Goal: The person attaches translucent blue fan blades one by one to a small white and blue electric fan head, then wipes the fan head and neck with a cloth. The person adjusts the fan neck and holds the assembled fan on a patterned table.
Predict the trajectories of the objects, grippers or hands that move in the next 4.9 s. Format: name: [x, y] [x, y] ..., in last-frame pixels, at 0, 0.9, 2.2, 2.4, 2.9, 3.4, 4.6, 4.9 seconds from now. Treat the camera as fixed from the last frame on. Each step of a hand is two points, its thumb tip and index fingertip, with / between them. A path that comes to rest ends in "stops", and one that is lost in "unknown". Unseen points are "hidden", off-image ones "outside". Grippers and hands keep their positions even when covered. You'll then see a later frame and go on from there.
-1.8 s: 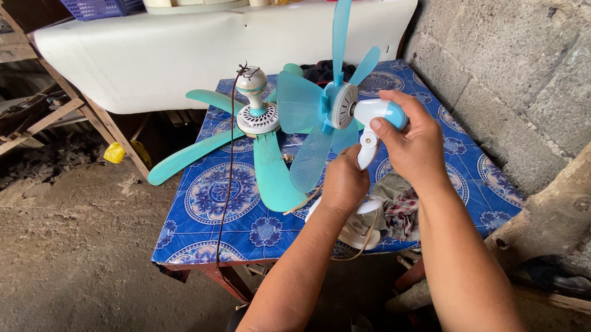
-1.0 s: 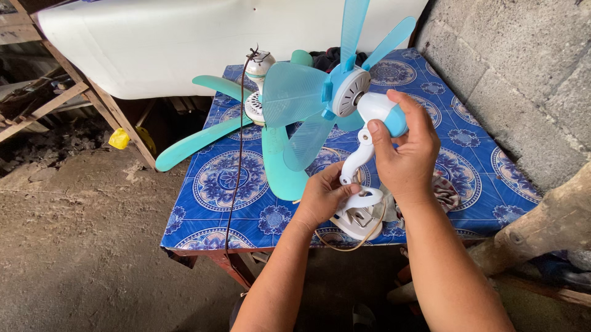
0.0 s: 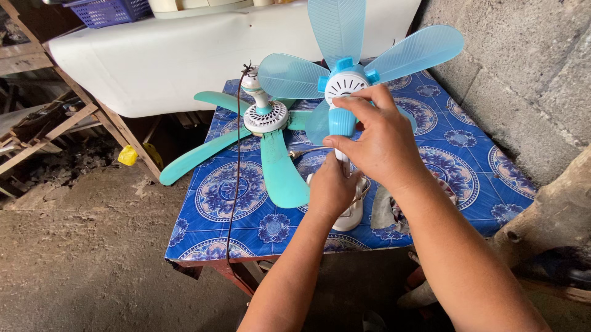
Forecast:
white and blue clip fan with translucent blades: [344, 109] [348, 114] [334, 109] [334, 111] [335, 111] [336, 110] [384, 97] [402, 95]
left hand: [358, 176]/[342, 166] [358, 165]/[343, 157] [351, 180]/[336, 165] [349, 179]/[335, 167] [342, 182]/[337, 169] [336, 211]/[326, 200] [318, 212]/[318, 211] [321, 218]/[318, 217]
right hand: [327, 145]/[334, 103] [363, 126]/[359, 105] [332, 128]/[334, 92] [335, 128]/[336, 94] [336, 124]/[334, 98] [329, 134]/[334, 90] [358, 116]/[382, 75] [373, 111]/[405, 73]

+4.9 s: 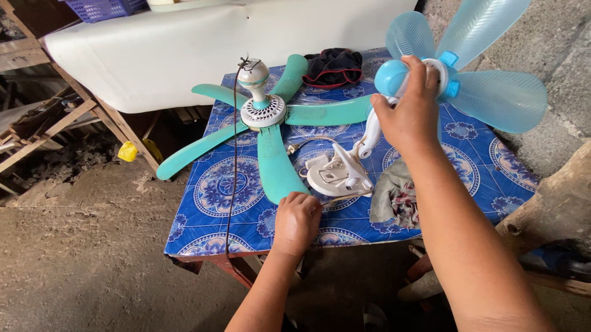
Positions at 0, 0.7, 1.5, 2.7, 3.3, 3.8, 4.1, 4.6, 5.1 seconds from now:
white and blue clip fan with translucent blades: [403, 79] [397, 59] [390, 68] [366, 88] [352, 95] [349, 92] [353, 89] [341, 94] [342, 96]
left hand: [320, 208]/[317, 207] [336, 198]/[335, 179] [300, 170]/[299, 162] [227, 112]/[231, 110] [324, 181]/[322, 183] [360, 161]/[345, 123] [355, 145]/[344, 141] [342, 152]/[341, 139] [350, 157]/[336, 153]
right hand: [373, 97]/[405, 56] [363, 81]/[389, 34] [356, 90]/[384, 42] [346, 111]/[357, 66] [334, 118]/[342, 72] [339, 120]/[354, 75] [350, 135]/[361, 102] [338, 128]/[341, 109] [342, 122]/[330, 122]

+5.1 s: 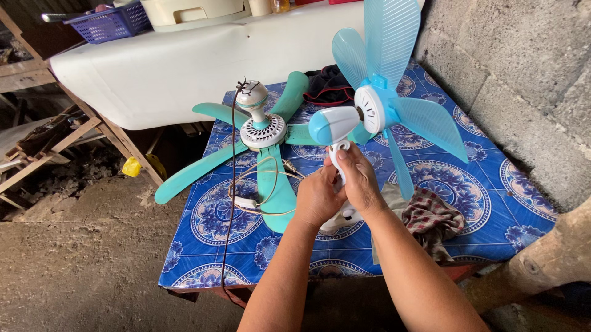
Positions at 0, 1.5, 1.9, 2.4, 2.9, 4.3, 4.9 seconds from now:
left hand: [351, 186]/[337, 180] [349, 189]/[337, 173] [347, 190]/[340, 176] [341, 155]/[328, 139] [340, 137]/[349, 135] [334, 138]/[343, 138] [317, 112]/[329, 97]
right hand: [342, 151]/[329, 150] [347, 150]/[333, 147] [348, 149]/[331, 149] [346, 149]/[332, 149] [342, 142]/[337, 129] [335, 141]/[331, 133] [337, 148]/[328, 149]

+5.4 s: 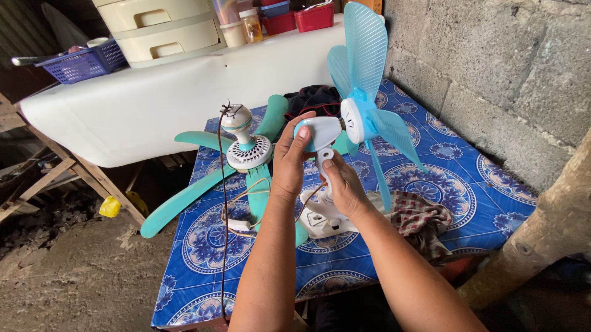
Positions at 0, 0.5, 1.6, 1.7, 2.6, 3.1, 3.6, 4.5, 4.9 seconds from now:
left hand: [305, 129]/[313, 115] [313, 121]/[322, 112] [298, 133]/[324, 124] [298, 134]/[324, 126] [297, 132]/[324, 126] [295, 133]/[322, 126] [296, 135]/[324, 126] [318, 152]/[328, 147] [318, 160]/[327, 152]
right hand: [326, 160]/[316, 154] [312, 169]/[317, 157] [314, 165]/[319, 153] [315, 166]/[318, 156] [314, 165]/[318, 157] [313, 167]/[316, 158] [313, 165]/[319, 158] [317, 175]/[318, 154] [325, 161]/[314, 159]

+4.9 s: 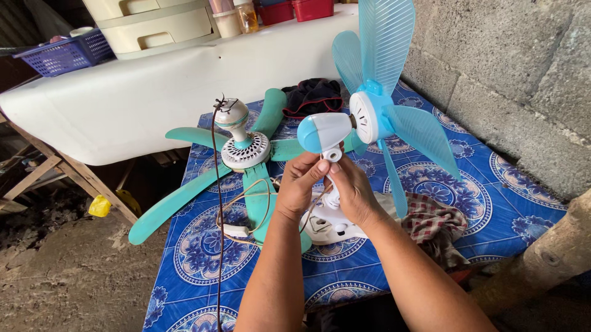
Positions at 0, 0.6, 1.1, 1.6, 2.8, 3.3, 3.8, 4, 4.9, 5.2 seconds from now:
left hand: [327, 163]/[336, 153] [329, 172]/[334, 157] [328, 168]/[335, 159] [317, 160]/[334, 163] [323, 163]/[335, 168] [323, 162]/[334, 168] [322, 164]/[333, 168] [321, 163]/[332, 168] [328, 169]/[334, 160] [333, 171]/[332, 156]
right hand: [334, 163]/[321, 160] [339, 167]/[323, 161] [340, 168]/[323, 166] [339, 169]/[324, 172] [340, 169]/[326, 174] [340, 167]/[326, 174] [339, 168]/[325, 173] [338, 168]/[325, 174] [338, 167]/[323, 167] [339, 167]/[343, 153]

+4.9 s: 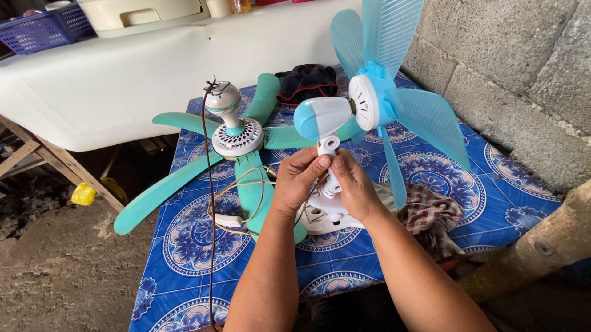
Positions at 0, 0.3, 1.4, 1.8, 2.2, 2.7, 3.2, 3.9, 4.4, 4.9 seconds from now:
left hand: [326, 160]/[332, 150] [332, 162]/[330, 146] [329, 161]/[324, 138] [331, 162]/[326, 140] [332, 162]/[326, 141] [330, 161]/[324, 140] [330, 162]/[324, 141] [333, 158]/[316, 142] stops
right hand: [337, 157]/[321, 157] [338, 157]/[342, 143] [334, 145]/[340, 135] [334, 145]/[338, 135] [334, 146]/[338, 135] [329, 150]/[340, 138] [337, 143]/[340, 137] [340, 155]/[339, 144] [339, 156]/[334, 143] [338, 161]/[333, 143]

